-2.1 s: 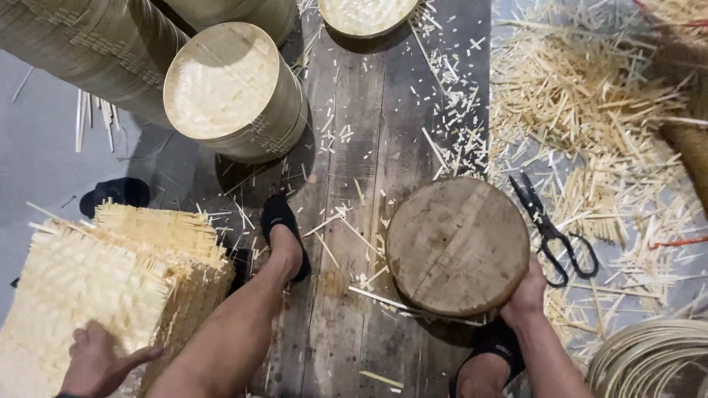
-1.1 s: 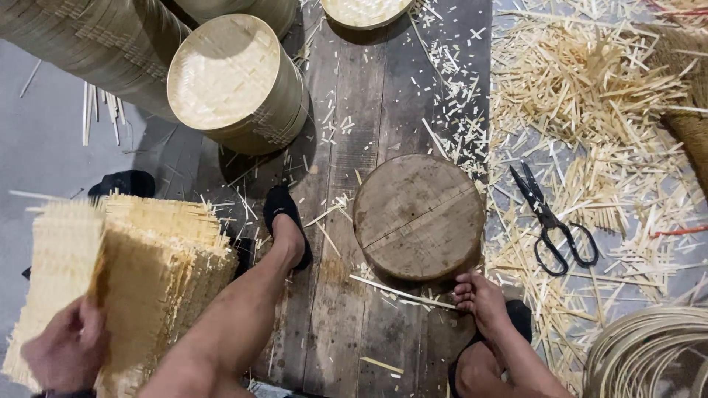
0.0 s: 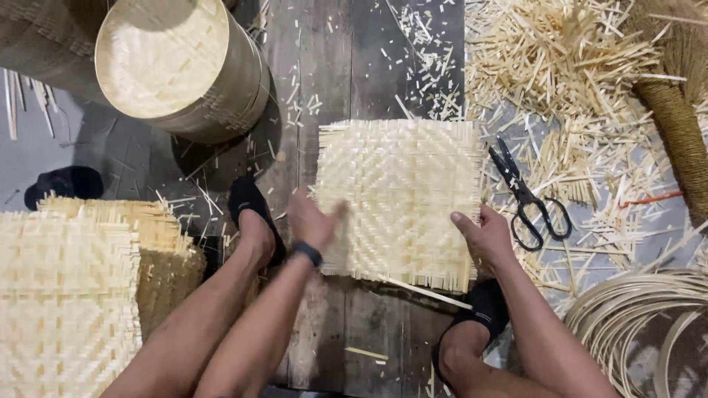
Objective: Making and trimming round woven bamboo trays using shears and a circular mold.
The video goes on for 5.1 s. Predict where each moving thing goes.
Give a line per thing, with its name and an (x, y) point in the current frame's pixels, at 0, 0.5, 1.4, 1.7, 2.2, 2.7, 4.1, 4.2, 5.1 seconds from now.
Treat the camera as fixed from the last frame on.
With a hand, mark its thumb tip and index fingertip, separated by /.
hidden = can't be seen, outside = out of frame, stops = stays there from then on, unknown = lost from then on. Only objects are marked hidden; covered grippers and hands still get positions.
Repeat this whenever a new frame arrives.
woven bamboo mat: (399, 202) (396, 190) (383, 193) (372, 192) (388, 190) (382, 204) stops
bamboo strip hoop: hidden hidden hidden outside outside (507, 199) (480, 287) (479, 289) (419, 177)
left hand: (348, 208)/(323, 199) (335, 201)/(324, 201) (326, 203)/(317, 196) (323, 197)/(310, 191) (336, 191)/(300, 168) (428, 129)/(439, 141) (368, 146)/(380, 205) (368, 145)/(386, 206) (314, 133)/(321, 143)
right hand: (454, 215)/(461, 215) (393, 231)/(397, 197) (490, 231)/(509, 203) outside outside (652, 117)/(631, 119) (404, 185)/(431, 193) (405, 186)/(432, 191) (542, 131)/(510, 152)

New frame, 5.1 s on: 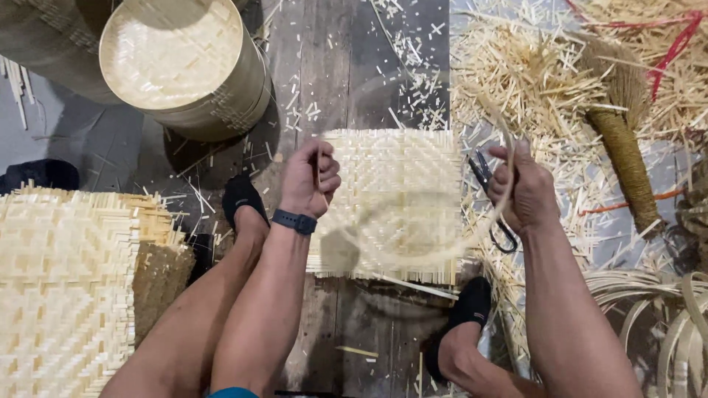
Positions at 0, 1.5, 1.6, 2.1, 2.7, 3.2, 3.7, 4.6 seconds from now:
woven bamboo mat: (385, 206) (385, 206) (385, 206) (396, 172) (393, 156) (393, 173) (389, 182) (392, 187)
bamboo strip hoop: (415, 182) (387, 205) (386, 204) (397, 193) (392, 192) (390, 199) (382, 202) (377, 197)
left hand: (316, 141)/(323, 151) (323, 207)/(317, 202) (322, 208)/(317, 201) (370, 143)/(363, 129) (383, 129)/(380, 135) (380, 133)/(368, 150) (339, 146)/(336, 162) (304, 175)/(315, 186)
right hand: (516, 144)/(491, 162) (452, 195)/(456, 194) (451, 197)/(452, 196) (361, 251)/(370, 210) (397, 133)/(395, 129) (429, 145)/(427, 162) (432, 142)/(430, 165) (440, 190)/(436, 196)

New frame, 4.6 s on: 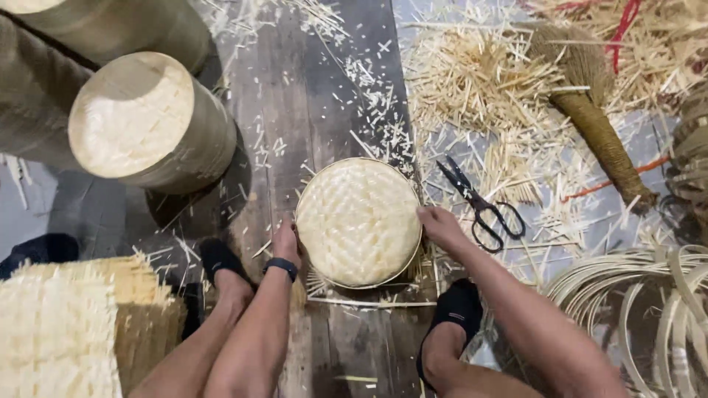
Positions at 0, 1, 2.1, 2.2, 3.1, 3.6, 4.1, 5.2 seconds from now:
round wooden mold: hidden (368, 233) (363, 239) (365, 240) (357, 241) stops
woven bamboo mat: (358, 222) (368, 236) (364, 240) (366, 240) (357, 243) hidden hidden hidden
bamboo strip hoop: (358, 223) (368, 235) (364, 240) (366, 241) (358, 243) stops
black shears: (479, 203) (476, 207) (436, 208) (422, 204) (423, 207) (417, 204) (419, 200) (418, 211)
left hand: (285, 214)/(299, 221) (399, 219)/(346, 201) (397, 261)/(384, 212) (397, 262)/(384, 213) (394, 253)/(358, 223) (387, 279)/(367, 229) (362, 293)/(370, 243) (389, 271)/(365, 217)
right hand: (418, 208)/(419, 213) (489, 230)/(507, 212) (445, 228)/(473, 217) (439, 227)/(463, 210) (433, 226)/(463, 212) (433, 225)/(456, 216) (426, 219)/(451, 211) (436, 233)/(455, 220)

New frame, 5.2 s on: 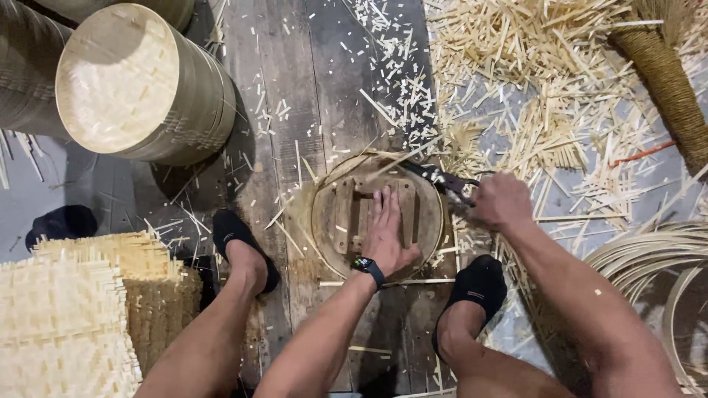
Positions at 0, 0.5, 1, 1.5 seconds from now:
left hand: (413, 248)/(389, 190) (397, 260)/(395, 201) (389, 267)/(402, 218) (420, 238)/(377, 202)
right hand: (468, 207)/(490, 194) (461, 198)/(488, 199) (472, 195)/(485, 195) (462, 193)/(481, 193)

